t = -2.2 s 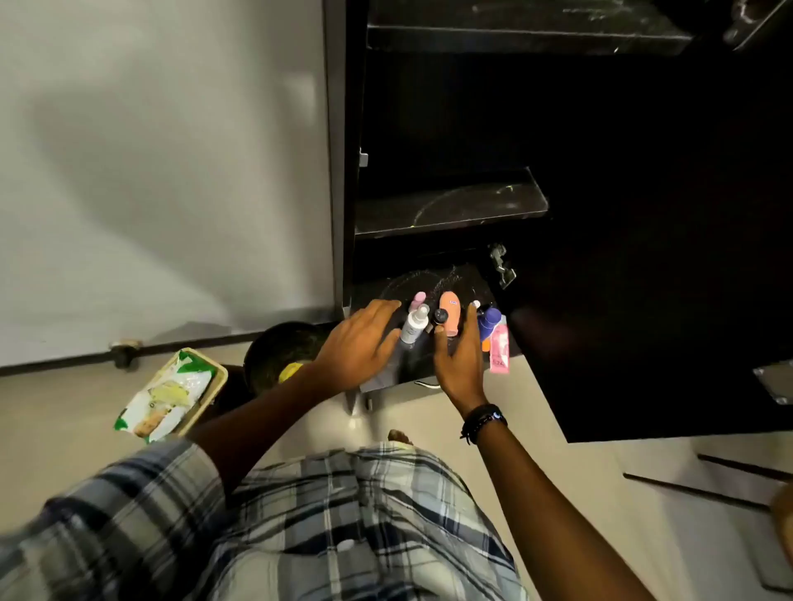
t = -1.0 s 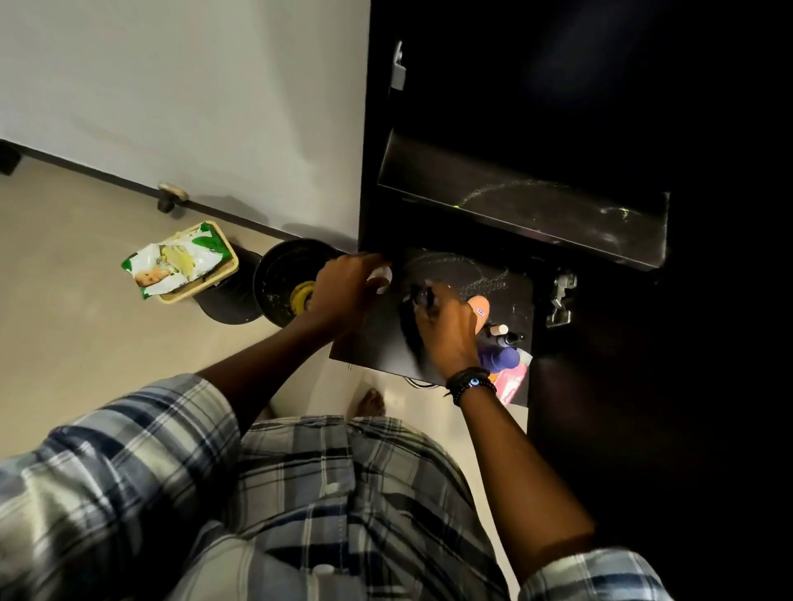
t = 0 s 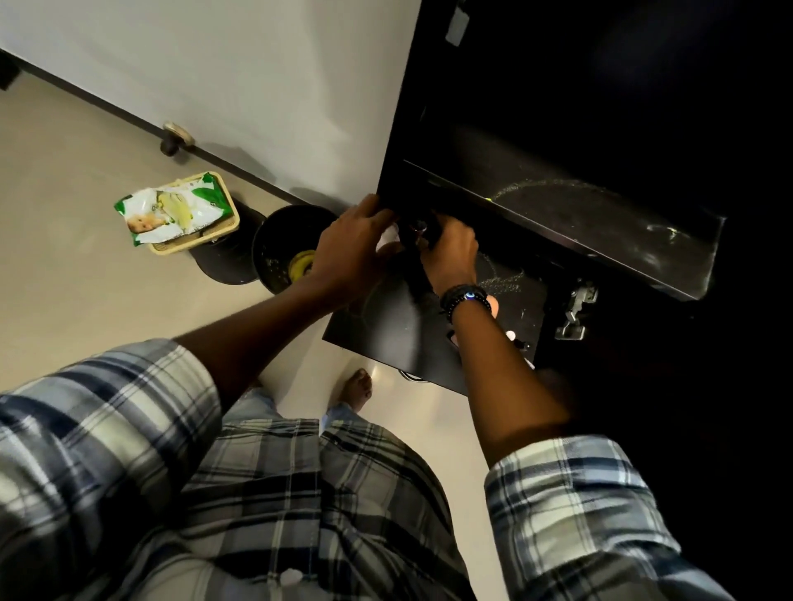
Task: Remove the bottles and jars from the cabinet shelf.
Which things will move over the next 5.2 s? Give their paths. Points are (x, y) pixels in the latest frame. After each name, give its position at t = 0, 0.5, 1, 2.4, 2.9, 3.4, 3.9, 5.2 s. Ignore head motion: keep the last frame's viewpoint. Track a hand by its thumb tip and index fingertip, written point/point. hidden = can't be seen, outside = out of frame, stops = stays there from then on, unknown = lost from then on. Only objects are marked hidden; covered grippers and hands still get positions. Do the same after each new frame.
peach bottle: (492, 306) (469, 320) (465, 323) (397, 280) stops
small pink-capped bottle: hidden (455, 293) hidden (360, 279) (363, 289) stops
blue bottle: (503, 367) (503, 367) (503, 367) (503, 367) (476, 367) (424, 330) (367, 313) (361, 318)
left hand: (402, 244)/(402, 210) (448, 304)/(462, 277) (450, 287)/(447, 283) (358, 286)/(361, 280) (369, 289)/(365, 269) (357, 305)/(352, 272) (341, 324)/(335, 291) (346, 306)/(355, 269)
right hand: (428, 240)/(429, 223) (476, 325)/(481, 298) (481, 329)/(479, 308) (385, 284)/(412, 271) (485, 347)/(514, 323) (429, 340)/(438, 317) (359, 326)/(368, 296) (509, 343)/(513, 333)

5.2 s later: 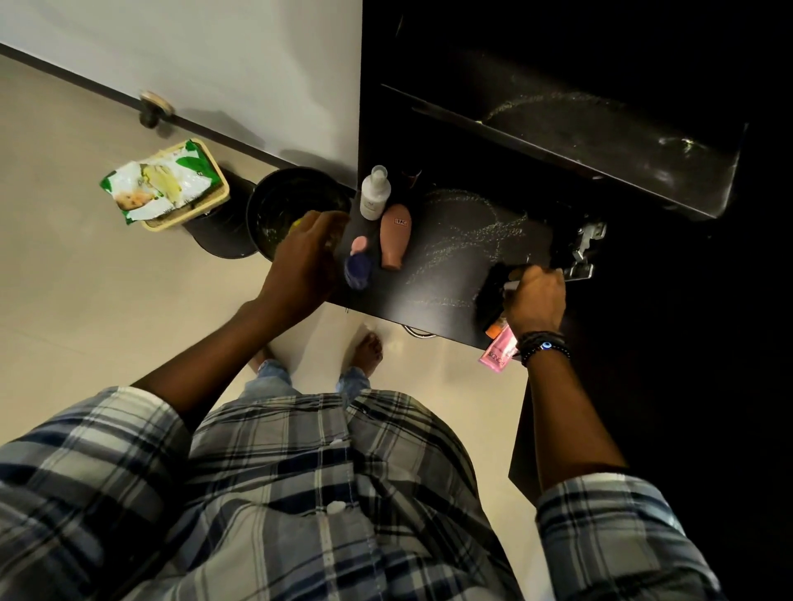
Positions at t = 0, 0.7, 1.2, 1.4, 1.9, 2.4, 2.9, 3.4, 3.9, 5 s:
small white-capped bottle: (511, 286) (461, 256) (424, 295) (404, 295) stops
small black-capped bottle: hidden hidden (514, 290) (453, 270) (411, 267) stops
orange lip balm stick: (496, 330) (496, 330) (496, 330) (496, 330) (496, 330) (508, 313) (466, 279) (462, 279) (450, 264) (430, 289)
pink squeeze tube: (501, 348) (501, 348) (501, 348) (501, 348) (501, 348) (501, 348) (501, 348) (520, 333) (496, 313) (427, 223)
left hand: (340, 261)/(345, 220) (452, 267)/(455, 241) (429, 304)/(420, 300) (409, 299)/(408, 298) (399, 297)/(401, 312) (407, 306)/(399, 291) (455, 295)/(445, 295) (464, 284)/(449, 287) (458, 274)/(444, 271) (428, 298)/(426, 265)
right hand: (513, 288)/(517, 278) (485, 274)/(488, 250) (521, 298)/(513, 282) (468, 276)/(459, 264) (437, 278)/(422, 252) (494, 326)/(518, 324) (461, 300)/(463, 309) (502, 340)/(525, 333) (495, 307)/(513, 311) (445, 286)/(442, 275)

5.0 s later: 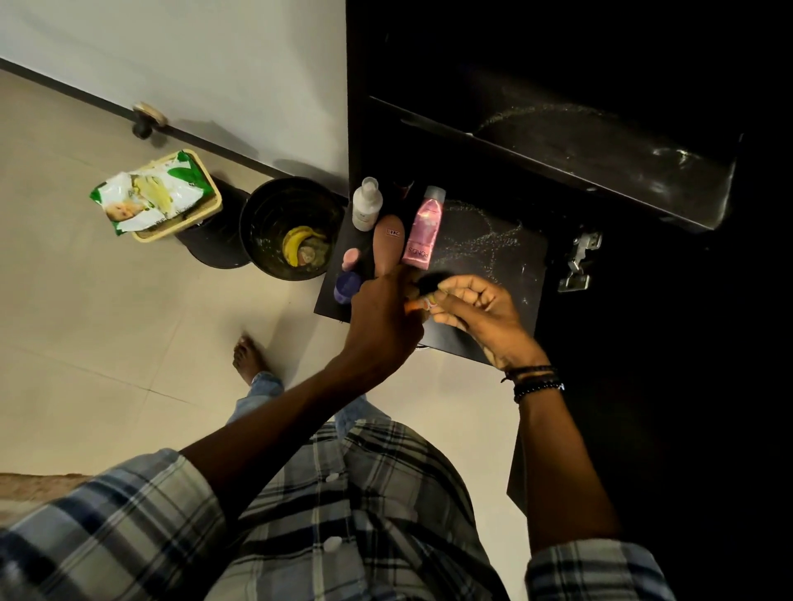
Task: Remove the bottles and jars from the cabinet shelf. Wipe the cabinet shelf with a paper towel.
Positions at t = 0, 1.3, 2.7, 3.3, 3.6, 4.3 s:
orange lip balm stick: (421, 304) (427, 276) stops
pale yellow paper towel: (152, 193) (152, 193) (152, 193) (152, 193) (151, 192) (117, 178)
left hand: (421, 312)/(419, 278) (376, 325)/(389, 270) (150, 232)/(150, 211) (93, 219)/(83, 199) (113, 220)/(103, 203) (88, 195)/(93, 190)
right hand: (438, 299)/(435, 288) (417, 298)/(425, 297) (157, 205)/(169, 168) (153, 220)/(156, 205) (156, 214)/(155, 199) (117, 185)/(117, 173)

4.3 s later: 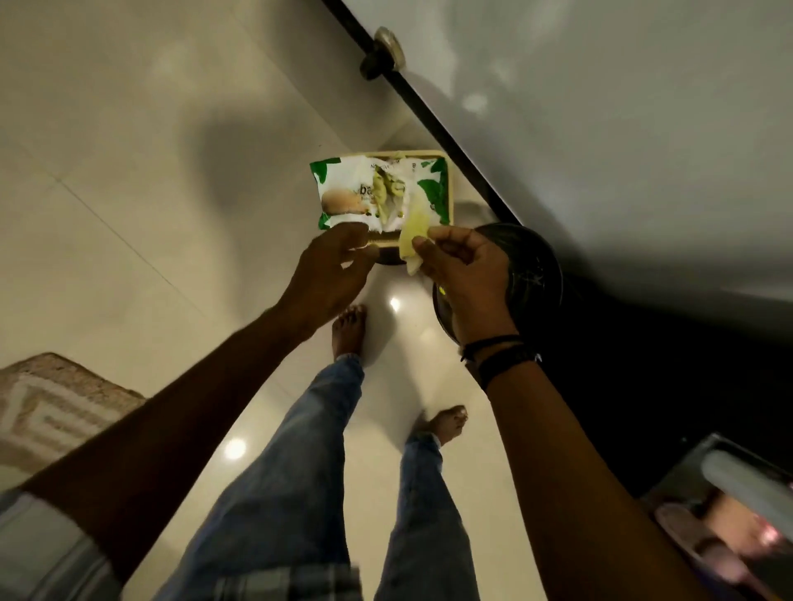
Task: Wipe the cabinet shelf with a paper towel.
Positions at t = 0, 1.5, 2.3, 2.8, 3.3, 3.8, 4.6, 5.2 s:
pale yellow paper towel: (415, 230) outside outside outside outside outside outside outside
left hand: (374, 244)/(372, 228) outside outside outside outside outside outside outside
right hand: (416, 248)/(428, 235) outside outside outside outside outside outside outside

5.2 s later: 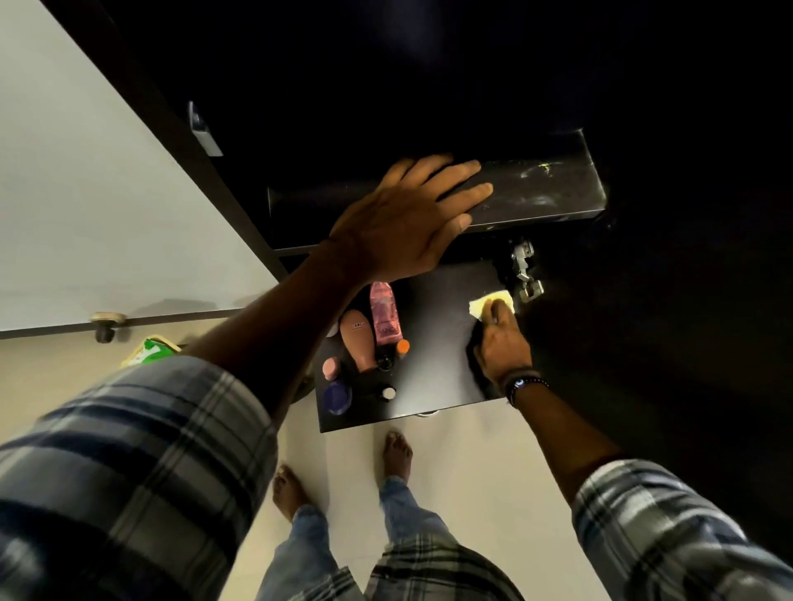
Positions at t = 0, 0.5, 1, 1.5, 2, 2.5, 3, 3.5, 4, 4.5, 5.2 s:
pale yellow paper towel: (491, 306) (496, 325) (460, 255) (447, 296) (479, 319) (486, 341) (440, 373) (450, 390) (474, 378) (458, 295) (442, 282)
right hand: (482, 346)/(489, 309) (490, 365)/(497, 333) (454, 284)/(459, 255) (462, 339)/(443, 300) (476, 353)/(481, 328) (474, 397)/(481, 360) (457, 424)/(438, 383) (463, 441)/(448, 397) (467, 423)/(468, 391) (448, 325)/(455, 293) (443, 315)/(438, 280)

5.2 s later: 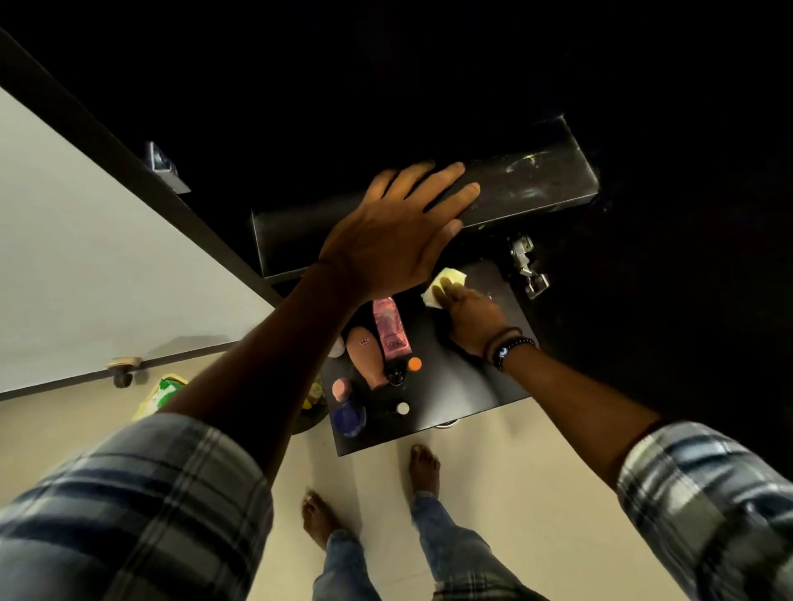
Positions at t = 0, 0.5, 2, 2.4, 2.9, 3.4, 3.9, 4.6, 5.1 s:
blue bottle: (349, 418) (349, 418) (349, 418) (349, 418) (349, 418) (349, 418) (349, 418) (406, 404) (511, 334)
small white-capped bottle: (403, 409) (403, 409) (403, 409) (403, 409) (403, 409) (403, 409) (403, 409) (449, 395) (541, 358)
pale yellow paper towel: (444, 288) (434, 280) (494, 338) (464, 379) (450, 417) (382, 237) (381, 212) stops
left hand: (452, 220)/(465, 181) (450, 222)/(465, 182) (378, 396)/(374, 360) (359, 419)/(346, 380) (362, 427)/(345, 388) (362, 446)/(338, 396) (363, 453)/(334, 402) (413, 429)/(407, 391) (516, 348)/(510, 317)
right hand: (449, 320)/(440, 286) (430, 321)/(422, 289) (488, 378)/(487, 339) (470, 401)/(455, 389) (477, 436)/(451, 421) (408, 251)/(397, 239) (420, 330)/(411, 310) (452, 400)/(445, 392) (548, 367)/(545, 356)

